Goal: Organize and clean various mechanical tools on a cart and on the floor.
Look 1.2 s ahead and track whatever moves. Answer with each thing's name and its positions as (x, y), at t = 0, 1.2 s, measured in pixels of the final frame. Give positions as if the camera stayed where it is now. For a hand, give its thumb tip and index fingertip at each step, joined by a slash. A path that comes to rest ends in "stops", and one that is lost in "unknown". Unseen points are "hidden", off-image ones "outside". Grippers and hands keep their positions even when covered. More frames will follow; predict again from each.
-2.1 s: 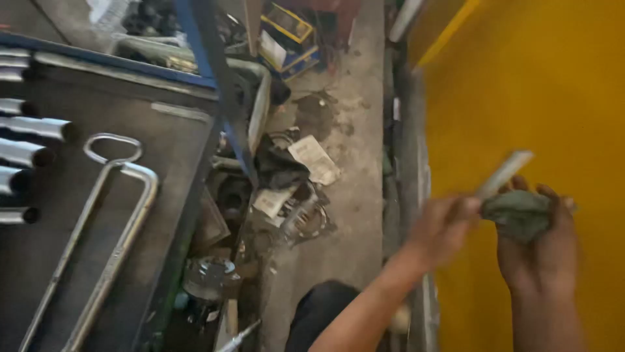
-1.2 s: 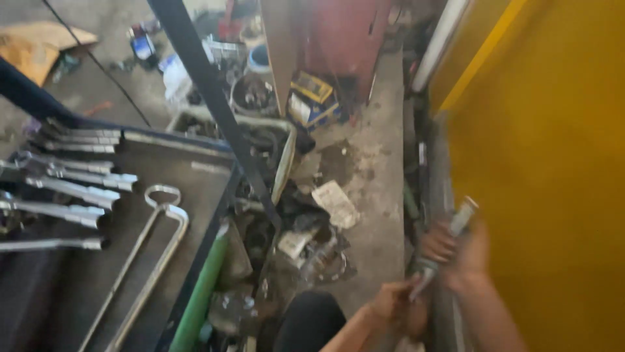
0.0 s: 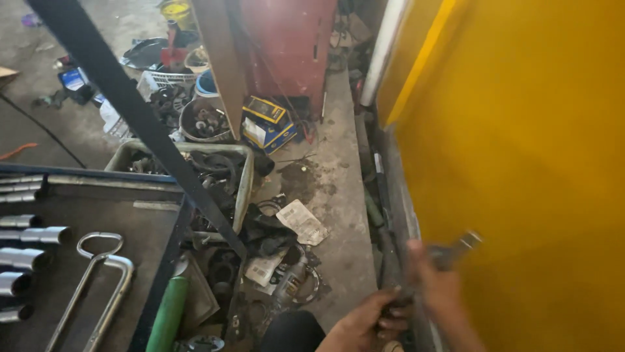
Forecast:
grey-green cleaning rag: (441, 256) (380, 274)
chrome L-shaped socket handle: (435, 269) (425, 253)
left hand: (400, 289)/(396, 305) (354, 276)/(369, 269)
right hand: (417, 243)/(420, 264) (371, 263)/(372, 266)

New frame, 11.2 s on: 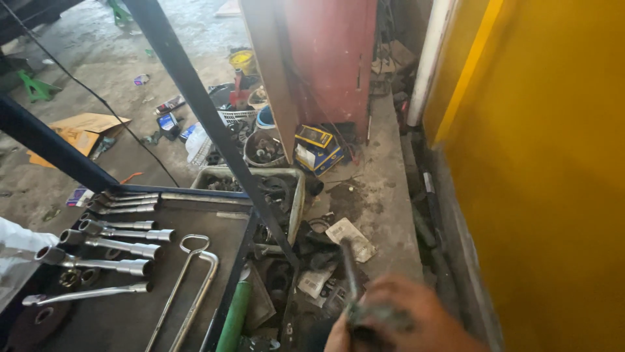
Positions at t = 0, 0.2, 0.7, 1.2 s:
grey-green cleaning rag: (381, 318) (356, 317) (362, 332) hidden
dark rusty metal pipe: (355, 293) (344, 304) (343, 313) hidden
left hand: (350, 326)/(368, 319) (334, 300)/(348, 292) (345, 313)/(361, 311) (343, 320)/(345, 316)
right hand: (370, 325)/(365, 305) (367, 332)/(351, 321) (364, 344)/(366, 335) (379, 341)/(376, 335)

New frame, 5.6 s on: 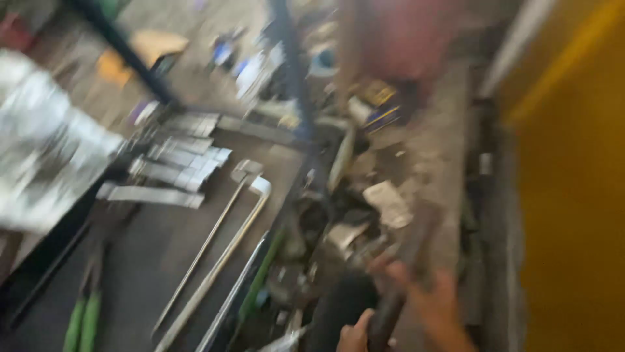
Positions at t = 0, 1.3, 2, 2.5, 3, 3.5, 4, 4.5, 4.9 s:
grey-green cleaning rag: hidden (406, 279) (392, 276) (392, 271) (406, 285) (447, 269) (428, 267) (398, 285) (407, 271)
dark rusty metal pipe: (398, 284) (144, 337) (160, 316) stops
green-handled pincers: (88, 298) (88, 298) (88, 298) (89, 322) (228, 318) (413, 312) (398, 331) (374, 316) (382, 326)
right hand: (398, 270)/(400, 267) (391, 281)/(394, 267) (381, 287)/(384, 267) (380, 279)/(385, 262) (408, 278)/(405, 274) (441, 273)/(442, 259) (433, 270)/(423, 274) (396, 305)/(373, 310) (408, 296)/(389, 303)

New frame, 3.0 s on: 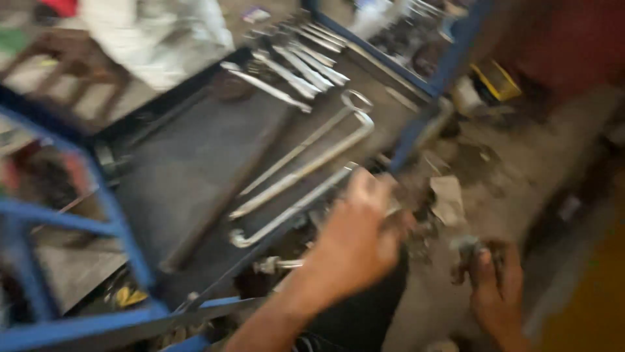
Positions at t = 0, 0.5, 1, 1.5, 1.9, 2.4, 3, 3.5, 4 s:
grey-green cleaning rag: (469, 254) (531, 259) (505, 249) (467, 249) (483, 242) (471, 249) (490, 286) (519, 299) (493, 291)
green-handled pincers: (303, 199) (480, 276) (457, 283) (438, 261) (439, 273) (439, 284) (459, 303) (476, 318) (513, 333)
left hand: (397, 219)/(382, 178) (455, 302)/(439, 292) (422, 314)/(438, 310) (403, 306)/(401, 295) (401, 317)/(401, 307) (410, 323)/(404, 319) unknown
right hand: (477, 249)/(470, 245) (525, 259)/(529, 249) (512, 254)/(494, 253) (460, 263)/(427, 257) (477, 261)/(445, 259) (491, 263)/(450, 263) (506, 274)/(454, 263) (533, 278)/(509, 296) (540, 279)/(515, 279)

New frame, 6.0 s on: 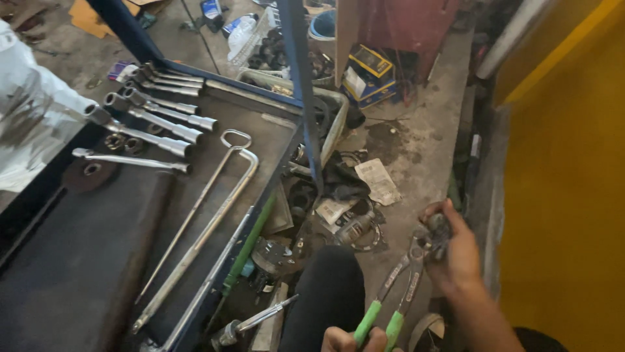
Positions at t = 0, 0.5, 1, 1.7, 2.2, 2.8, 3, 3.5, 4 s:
grey-green cleaning rag: (436, 233) (448, 240) (412, 213) hidden hidden (399, 215) (400, 214) (394, 221) (384, 234)
green-handled pincers: hidden hidden hidden (12, 271) (52, 279) (52, 285) stops
thin dark metal rod: (24, 233) (24, 233) (24, 233) (24, 233) (24, 233) (24, 233) (24, 233) (53, 206) hidden
right hand: (449, 208)/(430, 217) (464, 210)/(456, 219) (425, 203)/(418, 198) (396, 203)/(401, 204) (392, 202)/(395, 201) (378, 213)/(381, 210) (380, 212)/(383, 208) (375, 222)/(382, 216) (388, 210)/(379, 212)

